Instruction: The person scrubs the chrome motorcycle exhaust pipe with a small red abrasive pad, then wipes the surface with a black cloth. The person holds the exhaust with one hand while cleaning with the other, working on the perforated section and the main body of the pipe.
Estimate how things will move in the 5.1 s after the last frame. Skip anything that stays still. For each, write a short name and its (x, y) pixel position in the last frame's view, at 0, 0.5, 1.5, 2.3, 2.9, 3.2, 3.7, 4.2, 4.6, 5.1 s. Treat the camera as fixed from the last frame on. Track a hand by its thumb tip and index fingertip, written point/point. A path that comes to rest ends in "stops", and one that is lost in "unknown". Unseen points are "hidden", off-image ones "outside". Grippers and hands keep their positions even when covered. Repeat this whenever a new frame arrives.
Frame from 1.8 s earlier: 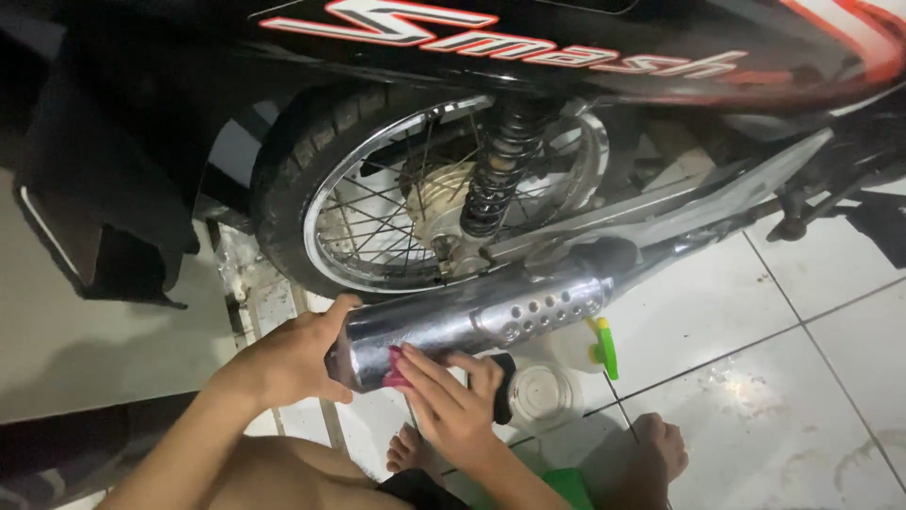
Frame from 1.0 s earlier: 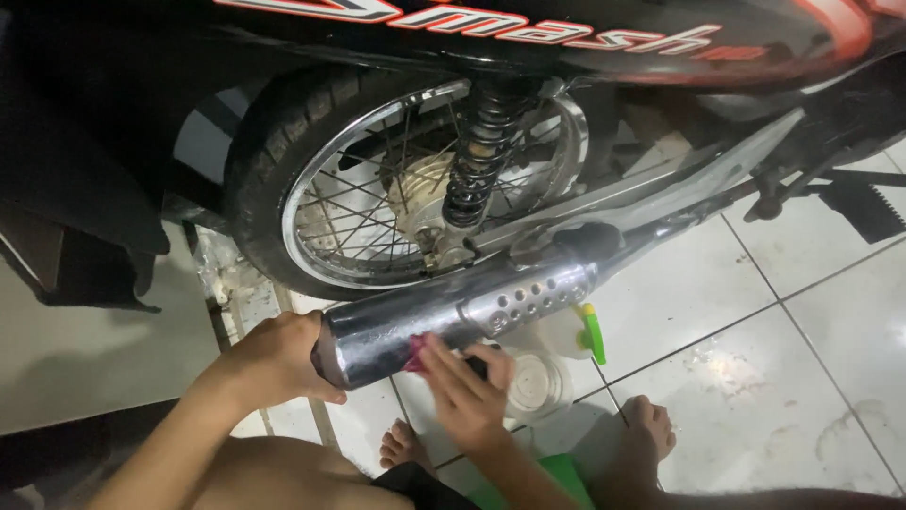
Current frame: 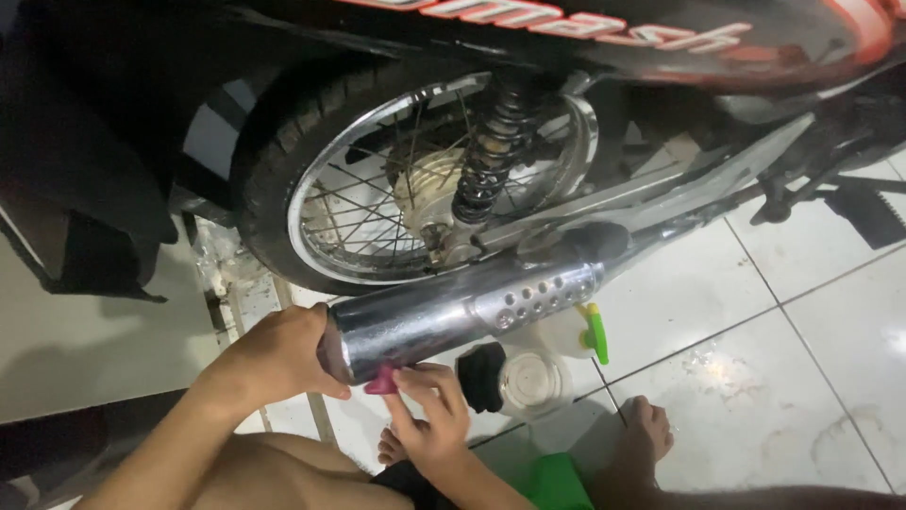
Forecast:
small red abrasive pad: (382, 380) (415, 366) (486, 323) (539, 297) (577, 287) (523, 302) (549, 292) (590, 290) (582, 283) (545, 311)
left hand: (344, 401)/(324, 357) (344, 399)/(330, 375) (347, 401)/(322, 360) (349, 399)/(323, 356) (346, 400)/(315, 357) (348, 403)/(322, 368) (349, 403)/(318, 357) (350, 404)/(321, 356) stops
right hand: (386, 385)/(395, 380) (413, 377)/(430, 360) (479, 334)/(489, 322) (537, 306)/(535, 297) (571, 296)/(585, 277) (519, 312)/(518, 302) (545, 300)/(549, 282) (603, 300)/(607, 274) (595, 303)/(590, 271) (535, 329)/(541, 300)

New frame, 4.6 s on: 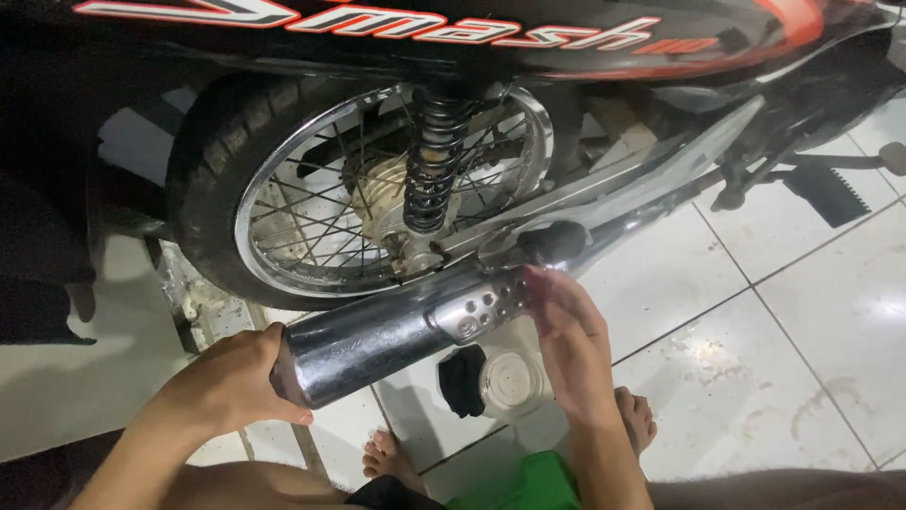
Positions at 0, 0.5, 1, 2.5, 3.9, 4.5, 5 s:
small red abrasive pad: (534, 285) (499, 315) (505, 315) (347, 348) (467, 315) (524, 308) (518, 317)
left hand: (309, 426)/(288, 376) (311, 423)/(284, 377) (309, 424)/(286, 374) (306, 427)/(293, 373) (305, 419)/(281, 369) (306, 424)/(277, 354) (309, 423)/(271, 376)
right hand: (549, 303)/(541, 272) (490, 335)/(494, 305) (496, 319)/(496, 297) (347, 362)/(345, 347) (469, 340)/(465, 337) (520, 320)/(527, 319) (512, 329)/(515, 334)

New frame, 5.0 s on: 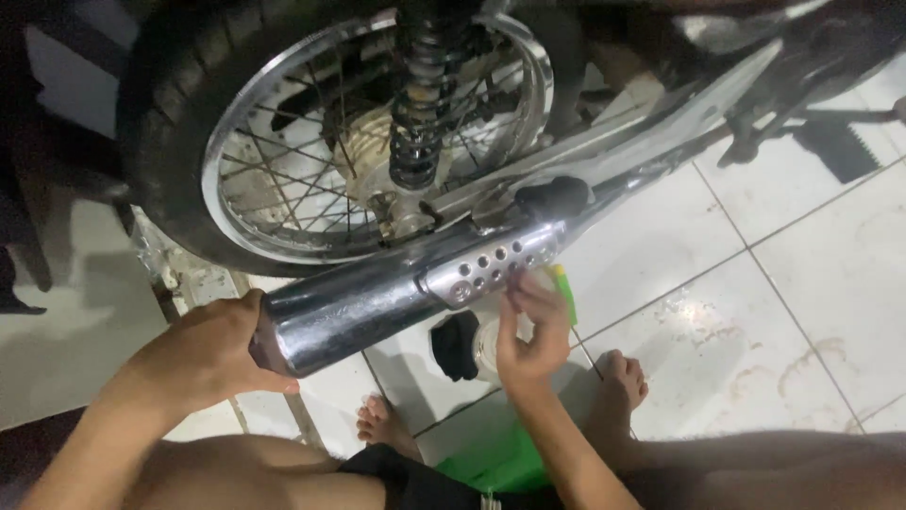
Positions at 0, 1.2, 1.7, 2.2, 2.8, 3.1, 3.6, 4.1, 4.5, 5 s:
small red abrasive pad: (515, 282) hidden hidden hidden hidden hidden (503, 354) stops
black cloth: (454, 346) (454, 343) (453, 349) (480, 330) (483, 279) (490, 287) (461, 299) (462, 298) (503, 278) (450, 287)
left hand: (297, 395)/(255, 347) (300, 394)/(264, 355) (300, 391)/(257, 399) (303, 388)/(263, 343) (304, 392)/(270, 363) (303, 389)/(279, 330) (303, 393)/(284, 340) (303, 390)/(276, 344) (302, 395)/(256, 360) (285, 395)/(255, 331)
right hand: (510, 295)/(513, 300) (448, 366)/(461, 326) (463, 364)/(468, 347) (486, 329)/(497, 330) (466, 294)/(483, 268) (461, 312)/(468, 280) (433, 331)/(428, 298) (424, 328)/(418, 298) (458, 290)/(461, 266) (384, 310)/(381, 281)

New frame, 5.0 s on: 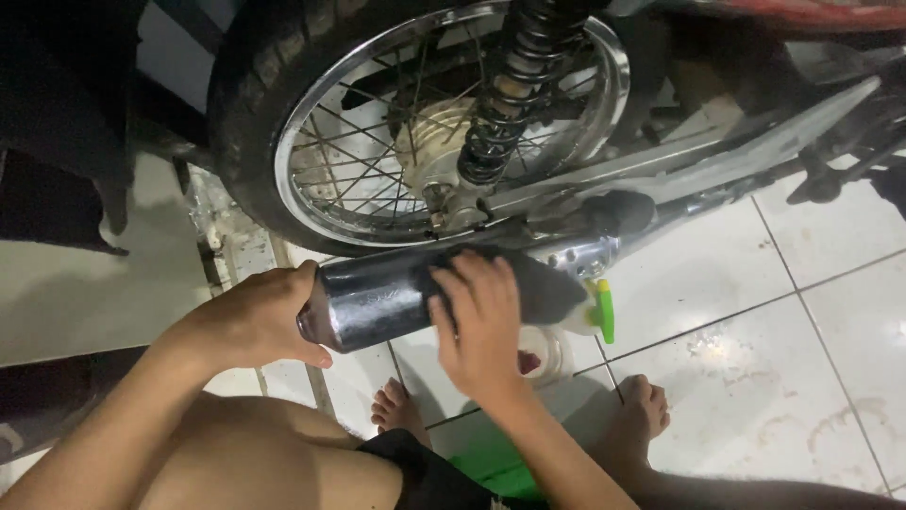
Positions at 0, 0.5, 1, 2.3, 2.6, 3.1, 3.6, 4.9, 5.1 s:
black cloth: (507, 286) (492, 286) (439, 307) (432, 305) (441, 308) (429, 329) (438, 326) (551, 272) (532, 281)
left hand: (328, 367)/(304, 301) (337, 362)/(315, 300) (328, 361)/(315, 319) (327, 361)/(321, 333) (329, 359)/(318, 341) (334, 356)/(309, 305) (328, 360)/(317, 341) (334, 363)/(318, 327) (332, 362)/(313, 333)
right hand: (432, 299)/(434, 270) (409, 297)/(411, 270) (419, 333)/(426, 297) (429, 327)/(427, 290) (436, 335)/(438, 299) (423, 358)/(413, 324) (441, 365)/(466, 323) (563, 289)/(580, 246) (512, 307)/(517, 268)

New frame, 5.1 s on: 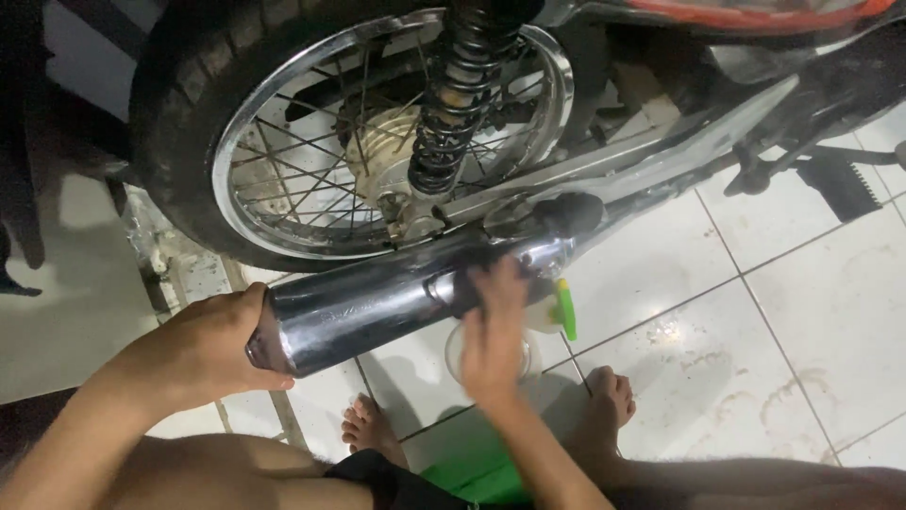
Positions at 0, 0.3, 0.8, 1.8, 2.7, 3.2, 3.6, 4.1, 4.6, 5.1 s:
black cloth: (493, 285) (521, 277) (522, 273) (530, 268) (502, 282) (502, 282) (433, 317) (441, 314) (449, 312) (468, 307)
left hand: (290, 387)/(268, 359) (293, 390)/(264, 342) (291, 387)/(270, 366) (296, 388)/(278, 326) (296, 389)/(288, 321) (300, 385)/(279, 322) (302, 386)/(277, 327) (299, 385)/(283, 327) (294, 386)/(277, 336) (303, 380)/(299, 329)
right hand: (474, 313)/(476, 273) (537, 283)/(562, 246) (528, 288)/(536, 253) (523, 291)/(533, 253) (507, 300)/(512, 265) (507, 302)/(510, 270) (435, 341)/(420, 320) (449, 340)/(442, 314) (455, 339)/(442, 306) (445, 332)/(459, 295)

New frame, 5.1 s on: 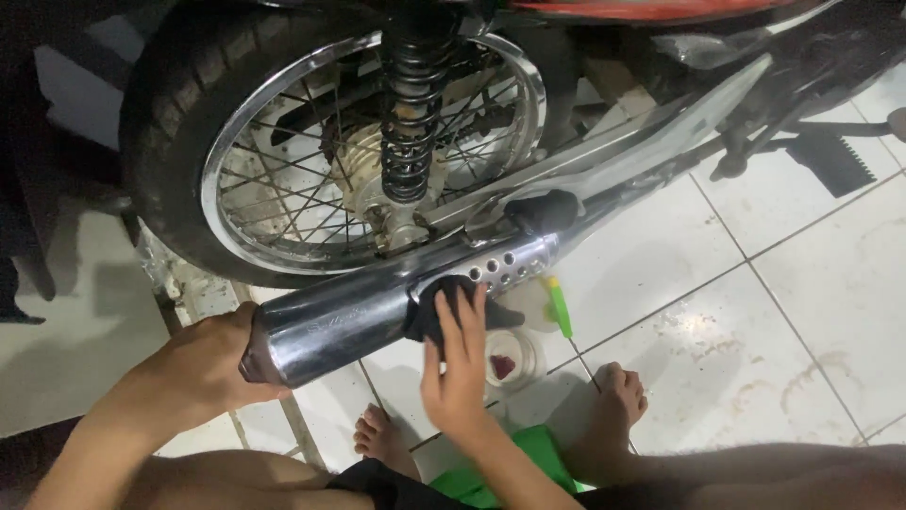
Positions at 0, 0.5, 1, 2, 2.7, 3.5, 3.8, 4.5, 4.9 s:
black cloth: (453, 309) (452, 312) (447, 316) (453, 313) (464, 296) (493, 284) (487, 298) (499, 282) (459, 310)
left hand: (296, 388)/(293, 340) (296, 392)/(282, 336) (296, 393)/(277, 343) (293, 392)/(277, 340) (293, 392)/(274, 349) (296, 393)/(288, 339) (291, 391)/(283, 342) (292, 397)/(283, 329) (292, 393)/(278, 337)
right hand: (434, 335)/(442, 298) (437, 341)/(436, 302) (435, 348)/(423, 311) (441, 345)/(431, 305) (484, 315)/(474, 279) (487, 305)/(491, 270) (511, 293)/(514, 254) (499, 295)/(505, 274) (479, 307)/(485, 286)

